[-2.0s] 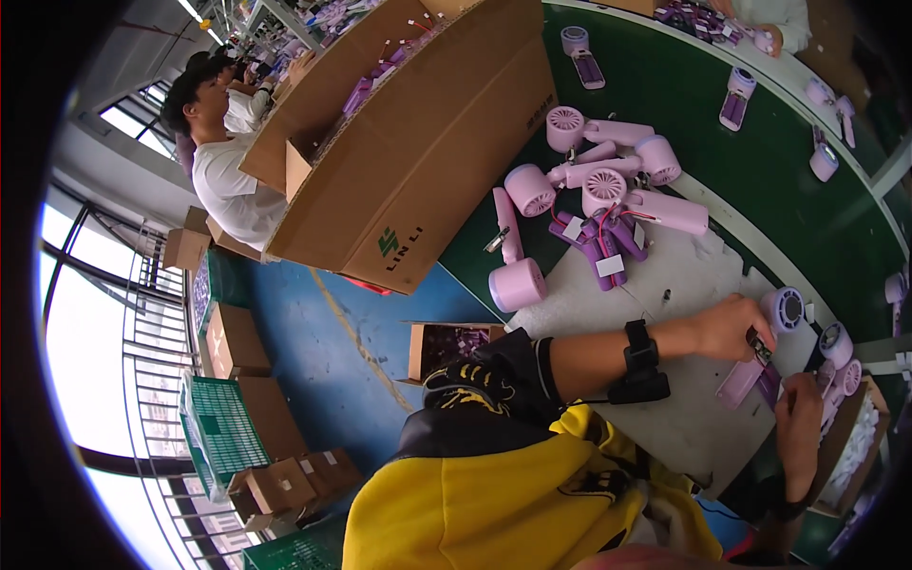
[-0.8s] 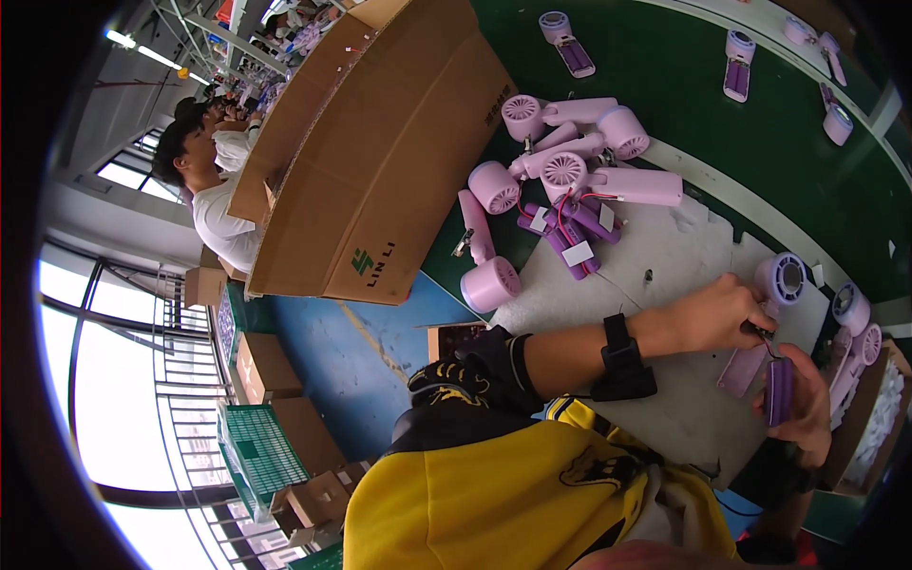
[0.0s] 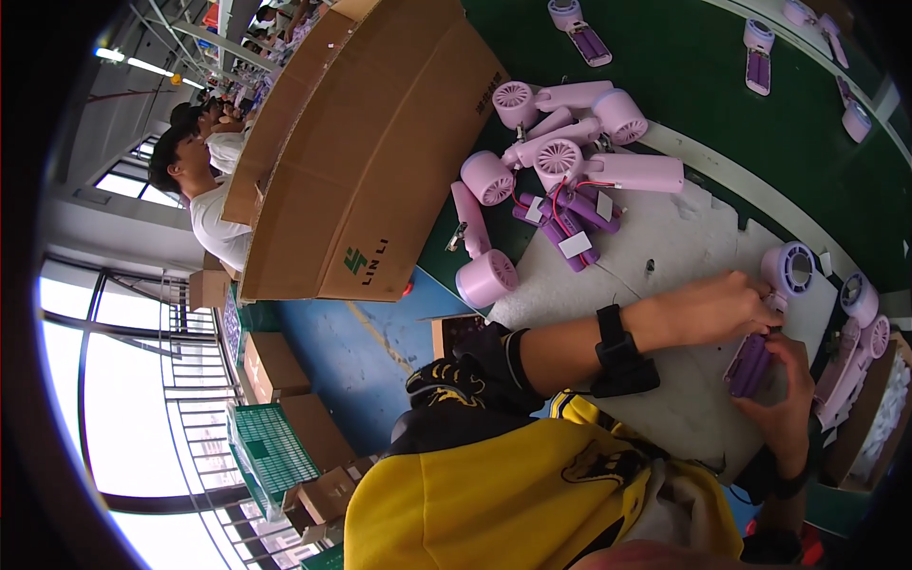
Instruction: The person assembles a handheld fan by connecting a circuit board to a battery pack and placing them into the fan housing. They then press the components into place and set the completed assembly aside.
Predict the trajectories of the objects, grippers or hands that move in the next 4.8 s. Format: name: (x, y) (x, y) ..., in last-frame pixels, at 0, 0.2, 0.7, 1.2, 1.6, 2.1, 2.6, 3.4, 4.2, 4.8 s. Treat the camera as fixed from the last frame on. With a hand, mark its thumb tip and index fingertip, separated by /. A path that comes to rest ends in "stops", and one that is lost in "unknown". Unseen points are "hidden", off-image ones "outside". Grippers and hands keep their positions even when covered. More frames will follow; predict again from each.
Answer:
pink handheld fan housing: (771, 309) (773, 301) (774, 294) (774, 294) (794, 293) (771, 304) (832, 211) stops
purple battery pack: (750, 366) (749, 366) (752, 362) (755, 361) (751, 347) (744, 355) hidden hidden (823, 243) (823, 243)
pink handheld fan housing: (608, 170) (608, 170) (608, 170) (608, 170) (608, 170) (608, 170) (608, 170) (806, 234) (797, 273) (808, 268)
left hand: (758, 336)/(776, 323) (760, 335)/(771, 326) (751, 333)/(778, 320) (757, 338)/(783, 328) (733, 348)/(769, 316) (740, 348)/(772, 314) (757, 303)/(774, 276) (773, 275)/(774, 252) (769, 294)/(791, 271) (767, 309)/(784, 291)
right hand: (740, 404)/(770, 346) (740, 405)/(769, 348) (742, 403)/(765, 368) (739, 395)/(764, 372) (719, 384)/(756, 338) (726, 388)/(755, 335) (772, 210)/(774, 151) (827, 280)/(813, 257) (636, 231)/(645, 219) (633, 228)/(646, 229)

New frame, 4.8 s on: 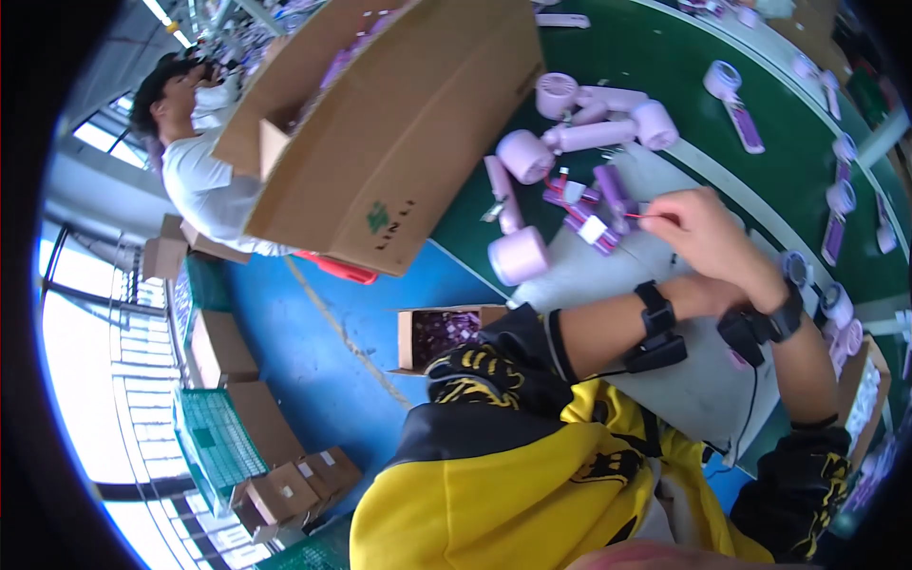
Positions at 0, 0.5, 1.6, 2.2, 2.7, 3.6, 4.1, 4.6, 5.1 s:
pink handheld fan housing: (791, 274) (771, 323) (768, 313) (770, 301) stops
purple battery pack: hidden (818, 357) (764, 354) (743, 353) (735, 352) hidden hidden (757, 343) (754, 343)
small green circuit board: hidden (760, 314) (732, 322) (726, 312) (718, 319) (732, 306) stops
left hand: (750, 311)/(764, 295) (758, 337)/(760, 320) (726, 335)/(741, 324) (720, 321)/(738, 316) (708, 310)/(729, 314) (726, 317)/(742, 310) (730, 319)/(741, 307) (734, 318)/(739, 312) (722, 314)/(742, 304)
right hand: (651, 223)/(660, 226) (846, 312)/(835, 321) (749, 348)/(764, 326) (729, 337)/(743, 323) (722, 337)/(730, 328) (738, 348)/(752, 341) (737, 326)/(742, 321) stops

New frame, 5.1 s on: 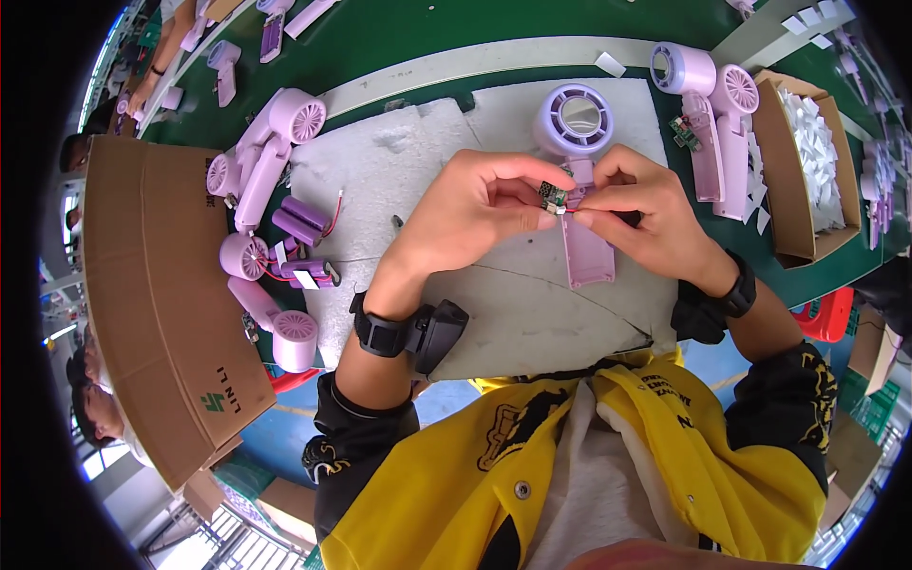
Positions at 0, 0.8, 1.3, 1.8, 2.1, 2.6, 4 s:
purple battery pack: (627, 218) (625, 217) (617, 230) (617, 225) (620, 228) (620, 250) (646, 242)
small green circuit board: (553, 198) (570, 188) (578, 183) (586, 182) (586, 182) (582, 193) hidden
left hand: (548, 222)/(568, 191) (552, 216)/(572, 185) (557, 205)/(574, 165) (552, 202)/(569, 174) (553, 205)/(570, 181) (572, 225)/(578, 181) (589, 203)/(610, 192)
right hand: (588, 221)/(582, 211) (586, 218)/(586, 210) (588, 198)/(582, 166) (584, 197)/(584, 163) (587, 197)/(584, 164) (602, 201)/(603, 179) (626, 226)/(625, 192)

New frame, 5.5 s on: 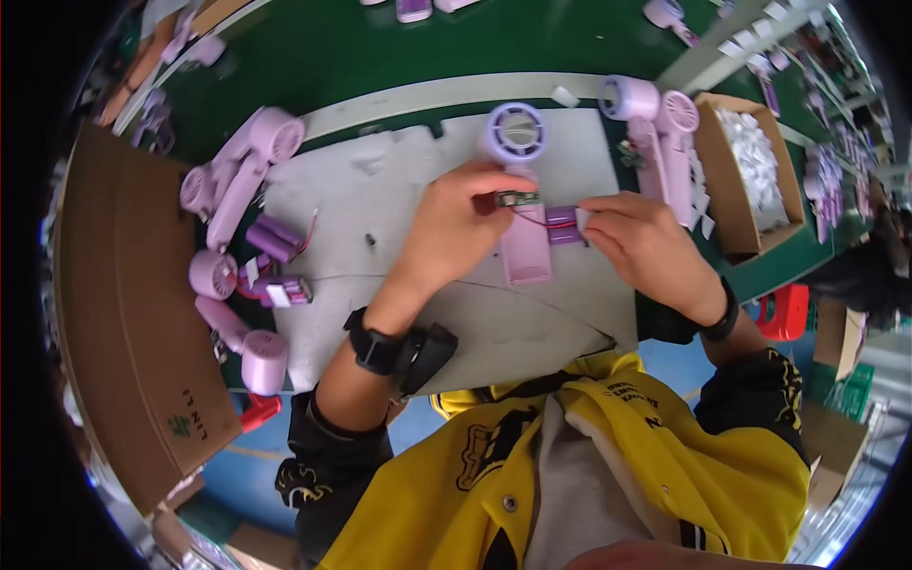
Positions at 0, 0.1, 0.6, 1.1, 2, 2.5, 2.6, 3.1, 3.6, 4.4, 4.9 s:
pink handheld fan housing: (520, 190) (520, 190) (520, 190) (520, 190) (503, 188) (498, 184) (496, 185) (488, 185) (479, 213) (240, 111) (240, 111)
purple battery pack: (567, 225) (564, 224) (567, 235) (570, 223) (567, 259) (536, 249) (535, 246) (534, 242) (545, 241) (584, 30) (584, 30)
pink handheld fan housing: (254, 167) (254, 167) (254, 167) (254, 167) (254, 167) (254, 167) (254, 167) (254, 167) (254, 167) (254, 167) (254, 204)
purple battery pack: (275, 238) (275, 238) (275, 238) (275, 238) (275, 238) (275, 238) (275, 238) (275, 238) (275, 238) (289, 232) (267, 175)
left hand: (504, 220)/(532, 191) (499, 218)/(526, 189) (490, 218)/(516, 189) (497, 204)/(515, 170) (515, 218)/(532, 183) (517, 212)/(533, 182) (517, 213)/(532, 184) (523, 238)/(529, 188) (538, 232)/(543, 181) (511, 200)/(512, 162) (565, 156)/(569, 125)
right hand: (595, 239)/(599, 230) (590, 242)/(593, 232) (758, 150)/(760, 140) (566, 249)/(542, 195) (588, 301)/(553, 223) (555, 290)/(536, 232) (556, 291)/(544, 233) (549, 279)/(535, 213) (569, 276)/(538, 217) (322, 239)/(299, 214) (296, 157)/(272, 139)

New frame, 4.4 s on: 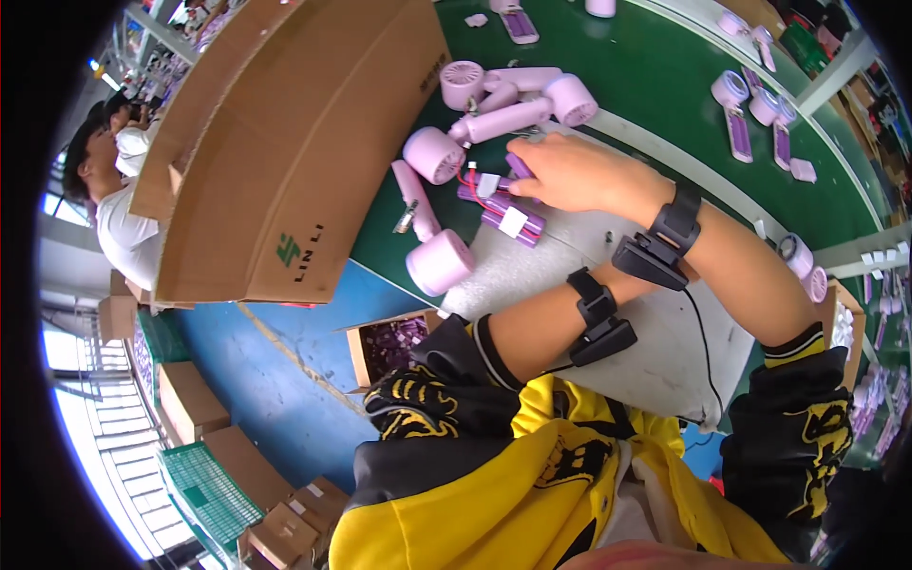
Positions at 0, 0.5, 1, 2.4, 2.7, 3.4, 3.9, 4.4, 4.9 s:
pink handheld fan housing: (536, 110) (517, 120) (691, 135) (730, 279) stops
purple battery pack: (520, 165) (545, 110) (732, 129) (773, 292) (755, 294) (748, 297) (724, 325) stops
small green circuit board: hidden hidden hidden (685, 272) (673, 269) (668, 278) (680, 295) (688, 293) (682, 279)
left hand: (692, 267)/(704, 241) (730, 261)/(743, 241) (719, 233)/(715, 233) (692, 285)/(698, 276) (680, 283)/(685, 276) (669, 294)/(679, 278) (679, 312)/(694, 299) (680, 300)/(699, 294) (677, 293)/(695, 289)
right hand: (527, 191)/(516, 157) (555, 115)/(545, 86) (710, 153)/(716, 128) (744, 295)/(772, 274) (717, 298)/(751, 283) (709, 300)/(738, 285) (696, 309)/(713, 312) (698, 311)/(710, 308) (686, 311)/(711, 290)

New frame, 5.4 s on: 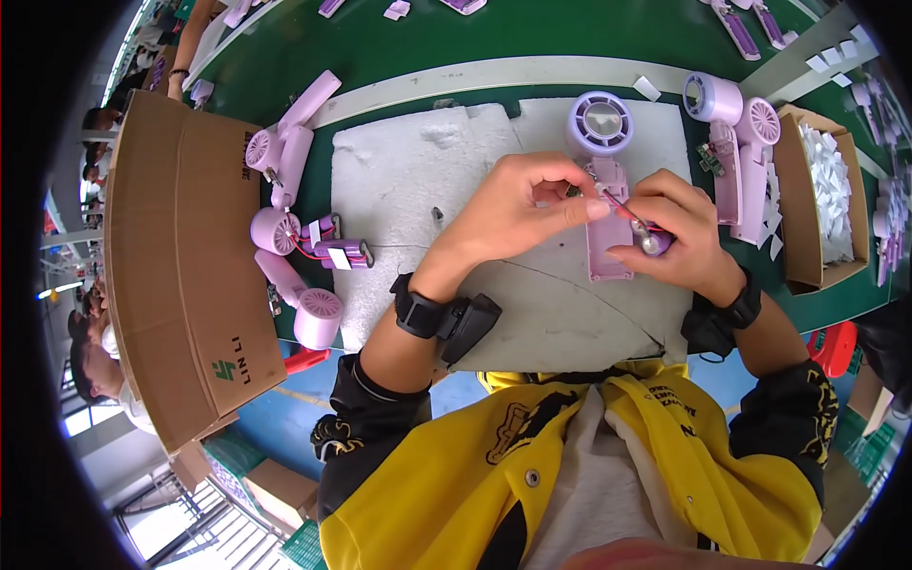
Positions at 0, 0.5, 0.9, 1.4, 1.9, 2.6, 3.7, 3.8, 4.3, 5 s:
purple battery pack: (653, 239) (631, 235) (645, 221) (641, 220) (638, 217) (646, 220) (648, 231) (650, 228) (649, 222) (647, 233)
small green circuit board: (589, 180) (587, 177) (586, 174) (572, 194) (579, 183) (586, 180) (602, 188) (604, 191) (610, 186) (615, 199)
left hand: (593, 214)/(590, 205) (586, 203)/(588, 200) (582, 202)/(592, 199) (571, 215)/(590, 188) (570, 212)/(582, 177) (576, 207)/(586, 177) (582, 208)/(604, 175) (580, 211)/(607, 177) (589, 204)/(602, 169) (588, 216)/(601, 190)
right hand: (611, 257)/(626, 211) (601, 245)/(616, 216) (606, 219)/(603, 205) (603, 219)/(601, 207) (603, 216)/(602, 204) (607, 216)/(607, 204) (610, 223)/(609, 212) (612, 221)/(610, 204) (612, 206)/(617, 170) (613, 214)/(612, 178)

